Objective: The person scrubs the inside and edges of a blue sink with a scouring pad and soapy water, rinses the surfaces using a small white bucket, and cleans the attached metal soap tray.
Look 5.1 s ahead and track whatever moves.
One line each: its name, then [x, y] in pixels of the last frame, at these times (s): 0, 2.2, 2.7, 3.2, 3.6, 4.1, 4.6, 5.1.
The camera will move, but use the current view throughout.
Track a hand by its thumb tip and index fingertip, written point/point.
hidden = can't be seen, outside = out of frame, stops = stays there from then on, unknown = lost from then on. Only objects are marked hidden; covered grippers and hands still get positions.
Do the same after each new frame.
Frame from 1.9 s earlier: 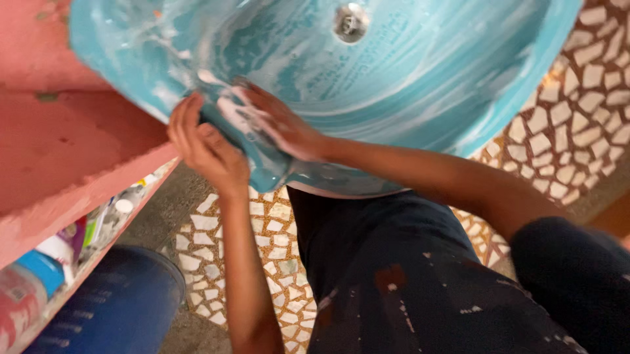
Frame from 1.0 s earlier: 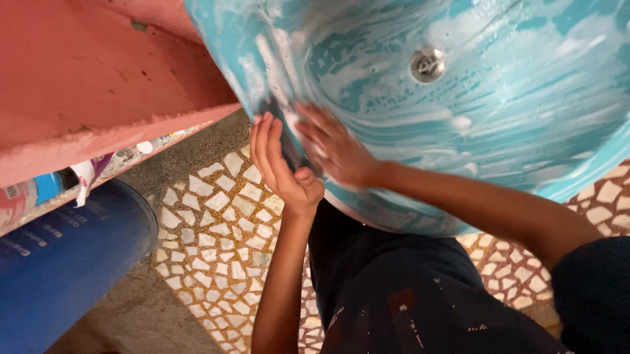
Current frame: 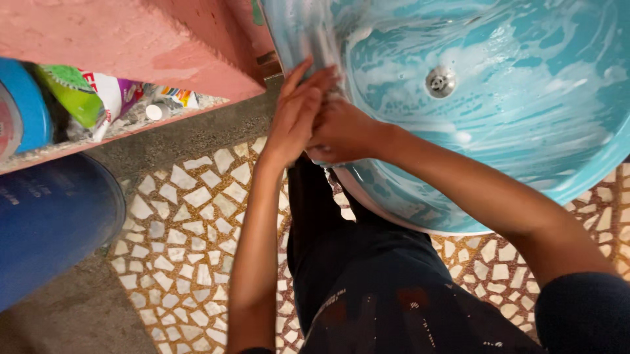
soapy steel scouring pad: hidden hidden [299, 39] outside outside outside outside outside
right hand: [314, 147]/[309, 132] [467, 81]/[455, 76] [311, 79]/[294, 42] outside outside outside outside outside

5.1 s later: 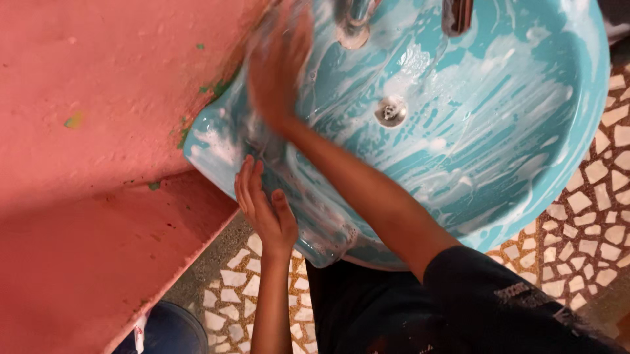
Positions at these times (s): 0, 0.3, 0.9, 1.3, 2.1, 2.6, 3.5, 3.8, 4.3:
soapy steel scouring pad: [276, 28] [277, 74] [389, 25] [270, 130] outside outside [541, 50] outside outside
left hand: [275, 188]/[258, 161] [275, 188]/[259, 161] [270, 184]/[258, 161] [273, 191]/[258, 163] [489, 138]/[472, 120] [572, 98]/[555, 81] [593, 40]/[548, 43] [588, 41]/[548, 52] [582, 48]/[549, 56]
right hand: [260, 35]/[291, 5] [263, 116]/[270, 78] [364, 43]/[379, 15] [275, 145]/[269, 125] outside outside/[610, 19] [573, 28]/[523, 50] outside outside

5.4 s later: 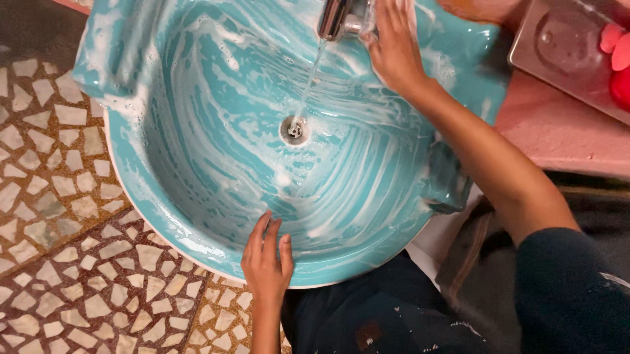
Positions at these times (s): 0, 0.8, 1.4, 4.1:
soapy steel scouring pad: [386, 15] [432, 70] [465, 109] [559, 66]
red cleaner bottle: [622, 87] [622, 87] [622, 87] outside
left hand: [283, 233]/[278, 221] [278, 230]/[274, 218] [278, 228]/[276, 215] outside
right hand: [369, 38]/outside [387, 23]/[373, 7] [451, 131]/[452, 104] [531, 98]/[560, 68]

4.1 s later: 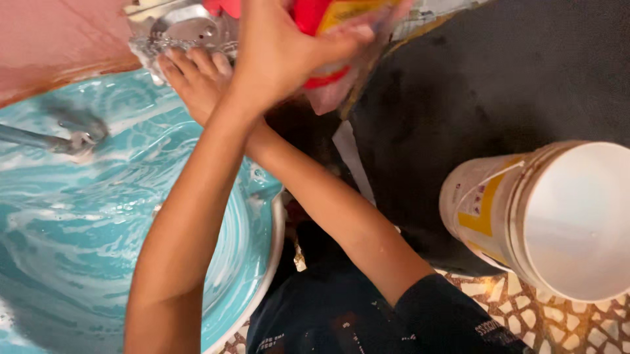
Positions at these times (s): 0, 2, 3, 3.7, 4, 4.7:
soapy steel scouring pad: [159, 57] [170, 52] [154, 41] [167, 46] [166, 49] [165, 56]
red cleaner bottle: [335, 34] [517, 144] stops
larger pink soap piece: [230, 7] outside [273, 2] [427, 126] stops
smaller pink soap piece: [213, 6] [213, 6] [213, 6] [213, 6] [219, 29] [429, 104]
left hand: [354, 36]/outside [247, 9]/outside [297, 4]/[288, 3] [378, 58]/[374, 43] [218, 28]/[206, 25] [435, 91]/[429, 86]
right hand: [185, 85]/[163, 56] [188, 82]/[174, 53] [171, 72]/[169, 58] [199, 79]/[173, 48] [193, 86]/[184, 80] [191, 85]/[168, 56]

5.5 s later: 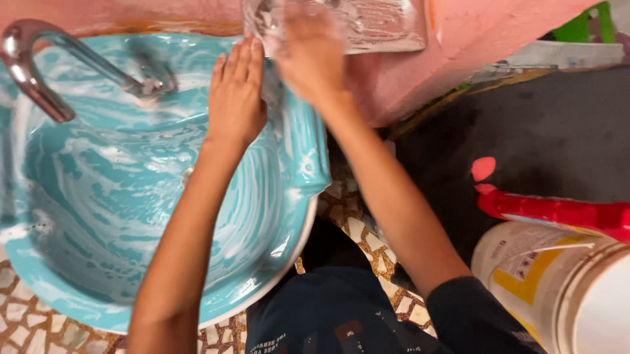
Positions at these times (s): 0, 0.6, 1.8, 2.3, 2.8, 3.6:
soapy steel scouring pad: [285, 25] [274, 22] [214, 285] [241, 256] [250, 122] [303, 71]
left hand: [250, 91]/[254, 37] [253, 100]/[257, 58] [196, 291]/[194, 296] [189, 294]/[189, 299] [191, 295]/[190, 300] [184, 289]/[186, 289]
right hand: [273, 40]/[286, 8] [290, 37]/[296, 31] [221, 296]/[211, 277] [240, 264]/[234, 252] [250, 151]/[247, 137] [318, 77]/[319, 83]

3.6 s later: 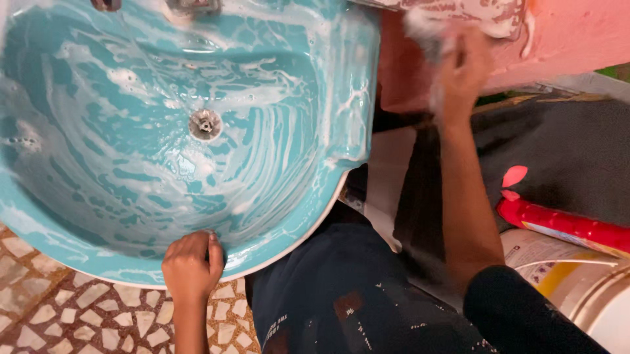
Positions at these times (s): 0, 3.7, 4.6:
soapy steel scouring pad: [429, 29] [143, 50] [269, 95]
left hand: [211, 235]/[210, 236] [195, 234]/[192, 233] [180, 242]/[180, 242]
right hand: [446, 42]/[438, 48] [178, 68]/[153, 72] [271, 147]/[257, 129]

